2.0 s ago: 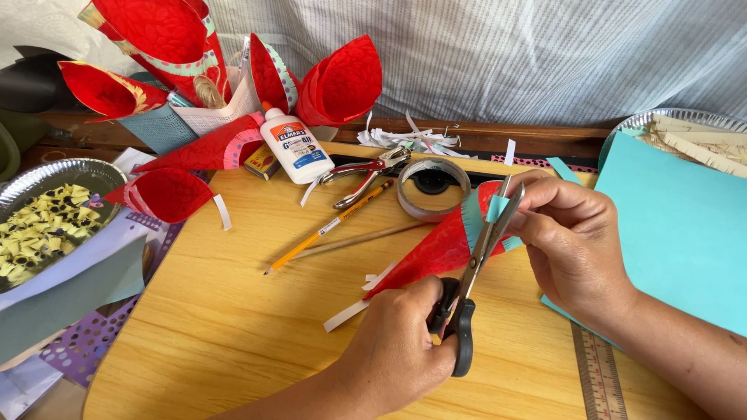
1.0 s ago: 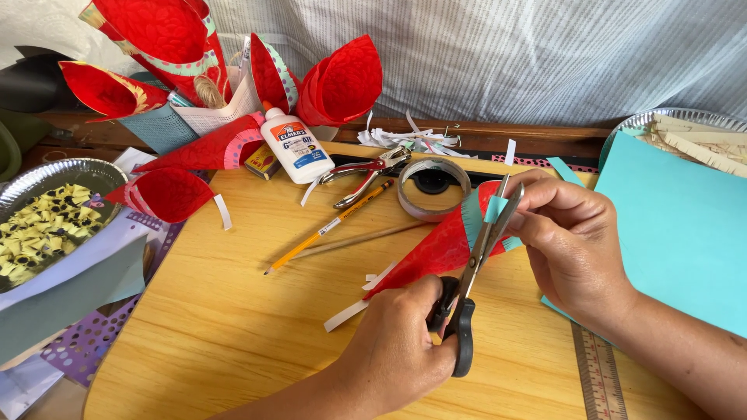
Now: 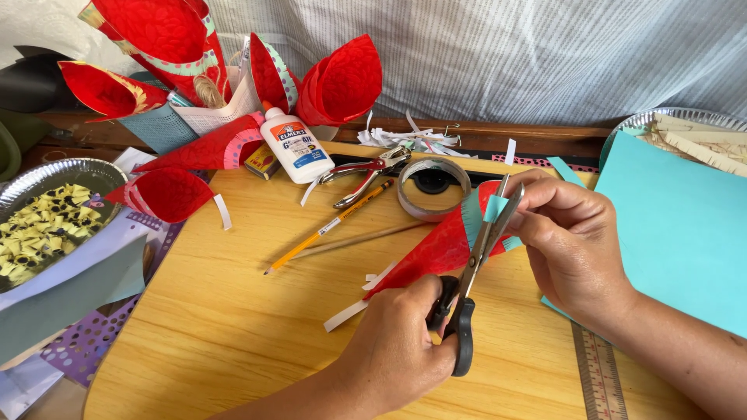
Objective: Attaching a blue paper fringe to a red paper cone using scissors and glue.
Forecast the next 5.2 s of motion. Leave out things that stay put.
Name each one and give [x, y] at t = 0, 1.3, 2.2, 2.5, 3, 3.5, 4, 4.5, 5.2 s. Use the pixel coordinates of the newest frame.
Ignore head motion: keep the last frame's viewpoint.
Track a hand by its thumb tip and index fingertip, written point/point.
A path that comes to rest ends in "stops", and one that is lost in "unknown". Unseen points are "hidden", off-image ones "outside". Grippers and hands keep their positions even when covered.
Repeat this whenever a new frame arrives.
black-handled scissors: [472, 271] [469, 268] [479, 285] [478, 284] [477, 285] [472, 280] stops
small blue paper fringe: [495, 209] [490, 207] [512, 228] [512, 228] [509, 230] [509, 228] [511, 222] stops
left hand: [456, 333]/[444, 324] [456, 331]/[449, 319] [462, 340]/[440, 338] [464, 338]/[444, 338] [459, 341]/[436, 341] [448, 343]/[425, 335] [442, 339]/[420, 334] stops
right hand: [508, 226]/[516, 209] [504, 219]/[510, 210] [515, 209]/[510, 214] [514, 209]/[512, 215] [512, 212]/[512, 219] [510, 208]/[514, 219] [513, 200]/[514, 211] stops

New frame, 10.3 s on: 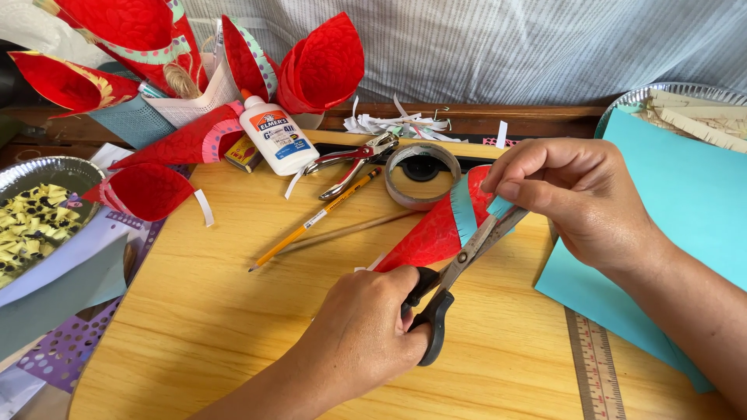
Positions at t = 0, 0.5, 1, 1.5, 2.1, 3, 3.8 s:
black-handled scissors: [455, 265] [455, 264] [456, 264] [456, 263] [456, 262] [456, 267] [449, 251]
small blue paper fringe: [498, 207] [499, 207] [498, 207] [498, 206] [497, 206] [499, 207] [491, 192]
left hand: [419, 325]/[401, 319] [422, 323]/[402, 320] [424, 322]/[400, 319] [430, 319]/[405, 318] [428, 320]/[410, 319] [420, 326]/[400, 319] [414, 302]/[393, 278]
right hand: [504, 185]/[503, 191] [503, 186]/[503, 191] [502, 187]/[502, 191] [502, 187]/[503, 191] [502, 186]/[502, 190] [509, 177]/[506, 183] [530, 171]/[512, 196]

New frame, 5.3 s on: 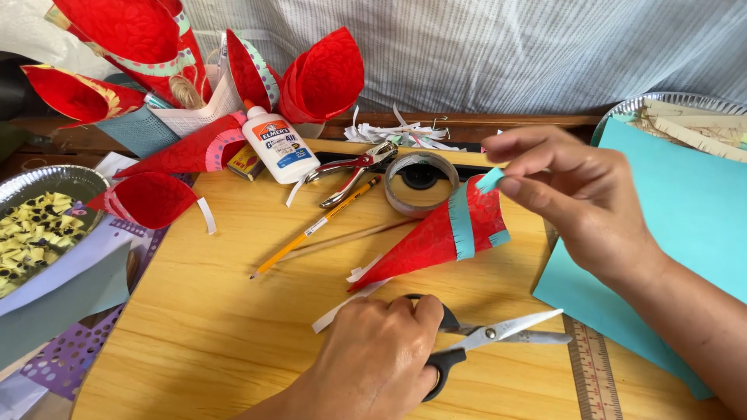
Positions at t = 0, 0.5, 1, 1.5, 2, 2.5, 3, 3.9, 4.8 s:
black-handled scissors: [479, 338] [474, 363] stops
small blue paper fringe: [489, 180] [472, 287] [476, 288] [479, 269] [478, 243] [475, 247] [473, 262] [495, 244] [462, 241]
red paper cone with blue band: [437, 238] [437, 238] [437, 238] [437, 238] [437, 238] [437, 238] [437, 238] [437, 238] [433, 216]
left hand: [421, 360]/[414, 326] [421, 392]/[419, 341] [462, 293]/[452, 295] [469, 268]/[466, 279] [469, 240]/[468, 251] [472, 235]/[467, 250] [476, 261]/[468, 263] [449, 217]/[447, 215] [456, 240]/[448, 249]
right hand: [505, 184]/[505, 183] [489, 204]/[480, 197] [516, 173]/[510, 163] [504, 191]/[493, 197] [501, 237]/[488, 228] [497, 254]/[488, 255] [497, 261]/[483, 263] [494, 262]/[484, 234] [466, 262]/[456, 252]

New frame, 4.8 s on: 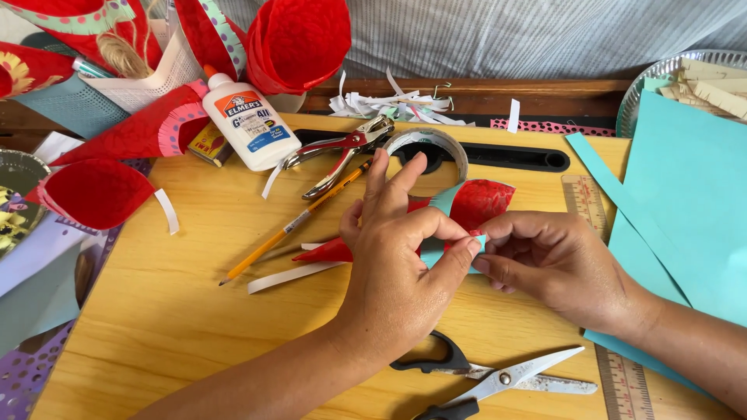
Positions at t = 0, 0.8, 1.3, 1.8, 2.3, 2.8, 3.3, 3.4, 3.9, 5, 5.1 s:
small blue paper fringe: [479, 246] [476, 244] [475, 245] [475, 244] [476, 243] [478, 249] [481, 255] [478, 255] [479, 256] [470, 265] [471, 269]
red paper cone with blue band: [444, 217] [447, 213] [445, 210] [444, 211] [446, 210] [452, 216] [467, 219] stops
left hand: [472, 243]/[462, 255] [470, 241]/[458, 254] [469, 242]/[457, 254] [468, 243]/[454, 253] [469, 246]/[455, 255] [472, 251]/[462, 259] [471, 251]/[465, 253] [466, 256]/[458, 262] [465, 254]/[460, 259] [450, 264]/[442, 266] [450, 265]/[444, 271]
right hand: [479, 265]/[467, 253] [477, 264]/[469, 257] [478, 267]/[469, 254] [480, 264]/[474, 259] [481, 263]/[477, 264] [483, 259]/[475, 266] [483, 263]/[475, 273] [482, 266]/[470, 270] [487, 266]/[476, 267] stops

